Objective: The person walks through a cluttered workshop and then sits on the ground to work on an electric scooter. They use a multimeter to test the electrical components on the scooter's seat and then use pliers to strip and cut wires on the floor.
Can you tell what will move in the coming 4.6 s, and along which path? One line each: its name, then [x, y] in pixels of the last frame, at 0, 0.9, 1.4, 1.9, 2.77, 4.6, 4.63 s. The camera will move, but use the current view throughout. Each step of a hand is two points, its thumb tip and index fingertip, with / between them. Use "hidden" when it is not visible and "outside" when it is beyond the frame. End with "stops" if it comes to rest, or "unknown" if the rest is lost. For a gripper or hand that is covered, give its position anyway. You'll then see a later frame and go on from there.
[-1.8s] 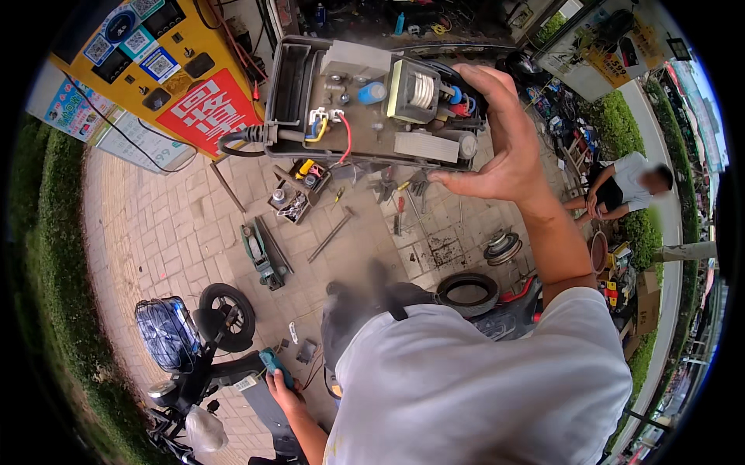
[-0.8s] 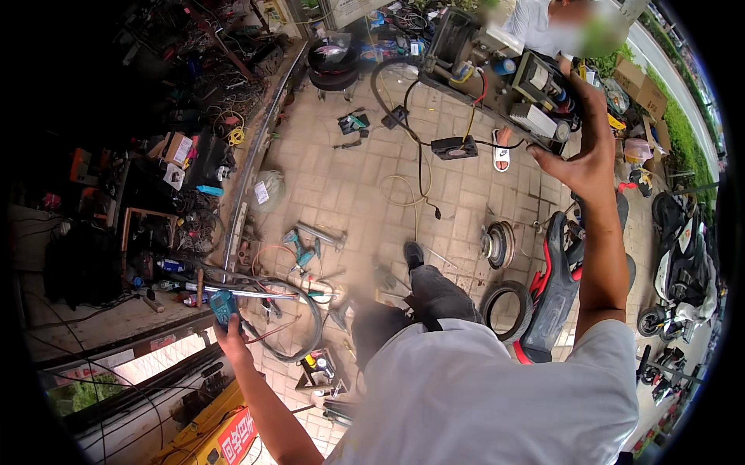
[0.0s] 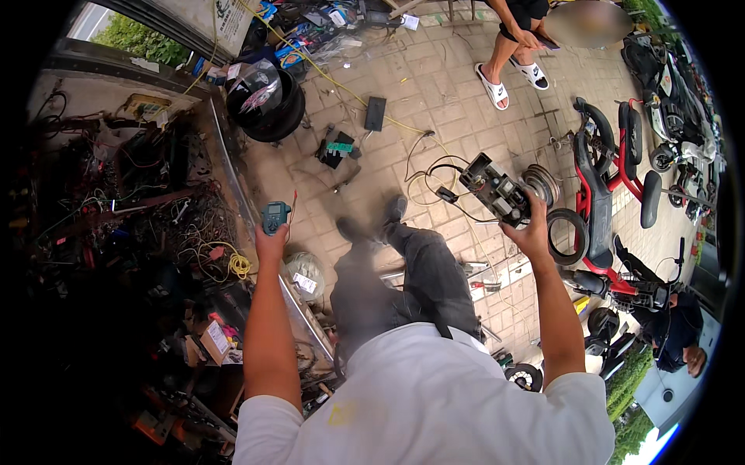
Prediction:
opened black battery charger: [497, 191] [400, 160] [410, 160] [394, 157] stops
teal multimeter with leads: [275, 216] [291, 172] [295, 170] stops
black charger output cable: [433, 172] [370, 147] stops
small black cooling fan: [447, 194] [383, 162] stops
left hand: [282, 224]/[267, 221] [288, 179]/[282, 165] [323, 165]/[324, 157] [282, 187]/[287, 185] [139, 117]/[138, 121] [299, 191]/[294, 189] [295, 191]/[290, 189]
right hand: [506, 224]/[527, 190] [407, 177]/[412, 157] [419, 178]/[428, 156] [391, 170]/[387, 162] [368, 164]/[374, 151] [451, 161]/[459, 158] [450, 161]/[457, 159]

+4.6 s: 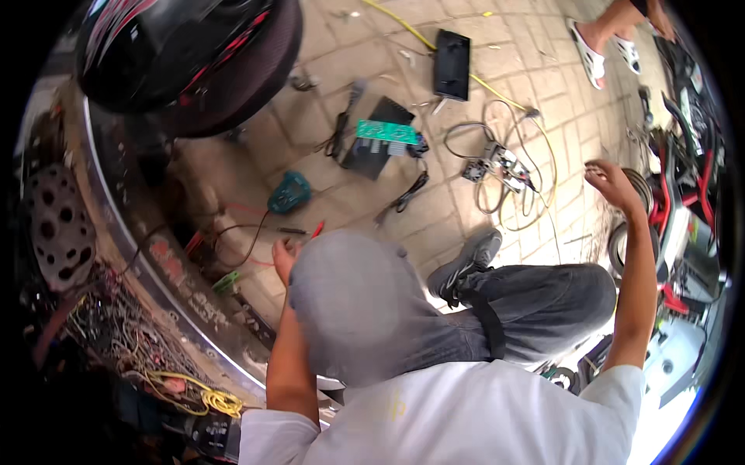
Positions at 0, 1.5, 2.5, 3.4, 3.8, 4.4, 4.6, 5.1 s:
needle-nose pliers: hidden hidden hidden [604, 319] [604, 319] [605, 317] [625, 333] [648, 344]
roll of black electrical tape: hidden hidden hidden hidden hidden [612, 305] [627, 320] [663, 353]
left hand: [293, 240]/[282, 235] [542, 198]/[542, 180] [695, 312]/[691, 305] [643, 316]/[642, 311] [613, 303]/[613, 300] [610, 305]/[610, 301] [625, 317]/[624, 312] [663, 350]/[661, 345]
right hand: [594, 177]/[594, 170] [468, 320]/[472, 319] [591, 385]/[583, 383] [618, 336]/[613, 335] [600, 314]/[597, 314] [601, 317]/[597, 316] [619, 336]/[619, 332] [643, 351]/[641, 351]

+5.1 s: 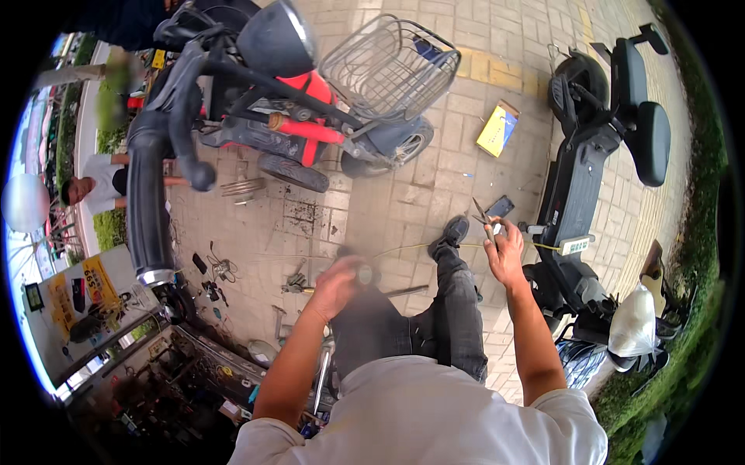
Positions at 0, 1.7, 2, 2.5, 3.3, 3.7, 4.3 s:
needle-nose pliers: [487, 223] [183, 264] [212, 272] [223, 262] stops
roll of black electrical tape: [364, 274] [191, 321] [214, 301] [239, 290] stops
left hand: [351, 269]/[362, 257] [189, 325]/[187, 320] [212, 305]/[210, 298] [224, 272]/[220, 267] stops
right hand: [489, 244]/[492, 243] [183, 273]/[191, 270] [210, 279]/[216, 277] [224, 264]/[224, 261] [223, 264]/[223, 260] [225, 266]/[225, 262] [230, 271]/[228, 266]

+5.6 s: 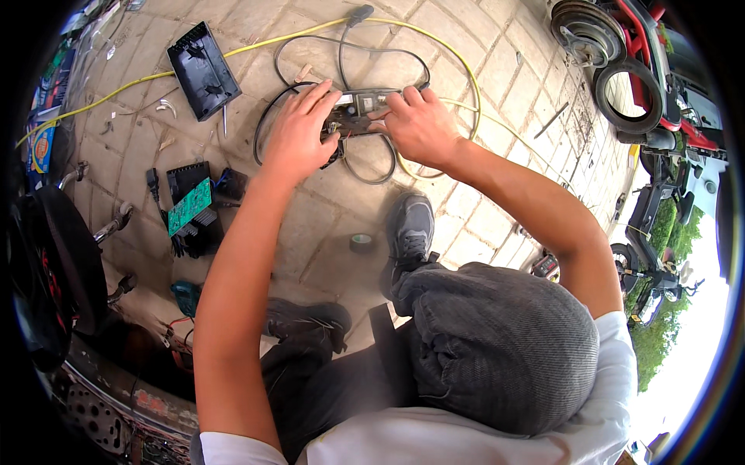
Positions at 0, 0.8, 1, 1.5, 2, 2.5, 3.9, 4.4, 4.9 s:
opened black battery charger: [363, 112] [362, 112] [354, 113] [368, 103] [357, 111] [357, 109] [351, 117] outside outside
needle-nose pliers: [363, 122] [364, 125] [359, 125] [394, 145] [361, 132] [345, 135] hidden [455, 172] [455, 172]
black charger output cable: [268, 110] [268, 110] [268, 110] [268, 110] [268, 110] [268, 110] [261, 104] [323, 94] [338, 100]
small black cooling fan: [332, 155] [332, 155] [332, 155] [332, 155] [332, 155] [332, 155] [332, 155] outside outside
left hand: [328, 128]/[330, 100] [315, 118]/[336, 101] [313, 115]/[333, 98] [327, 228]/[301, 244] [324, 140]/[313, 134] [326, 134]/[320, 131] [285, 178]/[274, 156] [272, 149]/[245, 122] [282, 143]/[265, 116]
right hand: [383, 127]/[394, 123] [380, 127]/[384, 120] [378, 130]/[381, 124] [417, 169]/[408, 157] [395, 159]/[372, 143] [398, 174]/[382, 160] [392, 140]/[381, 86] outside [344, 16]/[368, 16]

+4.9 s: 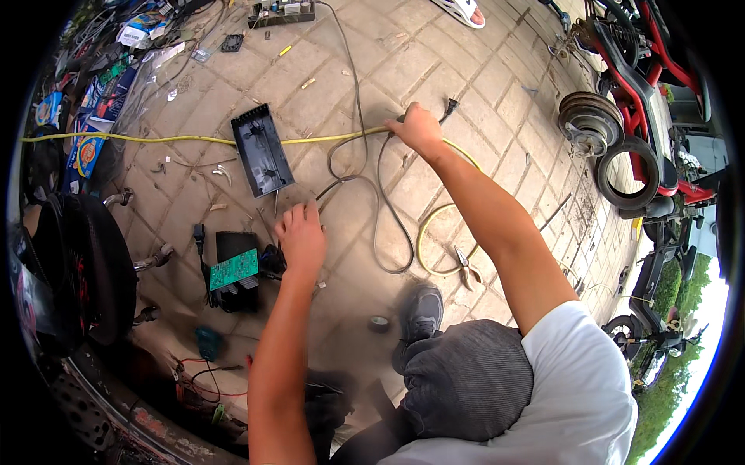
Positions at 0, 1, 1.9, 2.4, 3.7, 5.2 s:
needle-nose pliers: [467, 269] [467, 269] [467, 269] [467, 269] [467, 269] [395, 278]
black charger output cable: [375, 198] [445, 196] [464, 162] [450, 151] [416, 154] [341, 202]
left hand: [323, 228]/[312, 202] [384, 229]/[368, 199] [454, 202]/[449, 172] [461, 192]/[454, 163] [405, 205]/[394, 171] [362, 246]/[362, 241]
right hand: [389, 121]/[408, 122] [502, 187]/[522, 140] [499, 225]/[515, 207] [490, 208]/[506, 189] [480, 146]/[469, 134] [411, 289]/[407, 308]

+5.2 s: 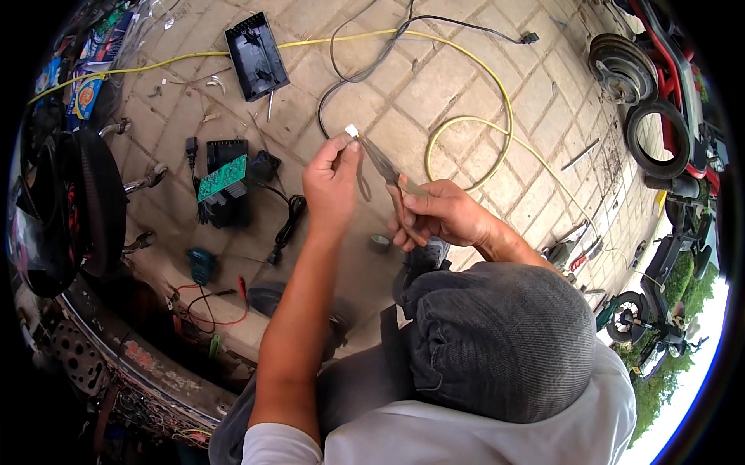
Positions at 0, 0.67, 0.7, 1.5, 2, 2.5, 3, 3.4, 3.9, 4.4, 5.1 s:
needle-nose pliers: [391, 180] [395, 175] [403, 176] [403, 163] [388, 159] [389, 159] [399, 178] [369, 185] [408, 175] [402, 164] [394, 151]
black charger output cable: [331, 93] [320, 96] [321, 95] [338, 89] [335, 90] [337, 90] [336, 89] [338, 92] [343, 89] stops
left hand: [355, 144]/[357, 139] [361, 148]/[360, 139] [362, 149]/[361, 137] [373, 151]/[374, 142] [375, 155]/[376, 157] [371, 153]/[376, 161] [337, 140]/[348, 143] [332, 151]/[344, 147] [351, 139]/[358, 139] [379, 151]/[374, 150] [380, 146]/[394, 156]
right hand: [408, 194]/[404, 219] [409, 198]/[416, 213] [408, 200]/[419, 211] [407, 188]/[410, 175] [395, 187]/[401, 167] [395, 192]/[402, 189] [405, 204]/[408, 199] [381, 215]/[397, 186] [412, 201]/[410, 187] [400, 196]/[405, 182] [389, 181]/[402, 185]

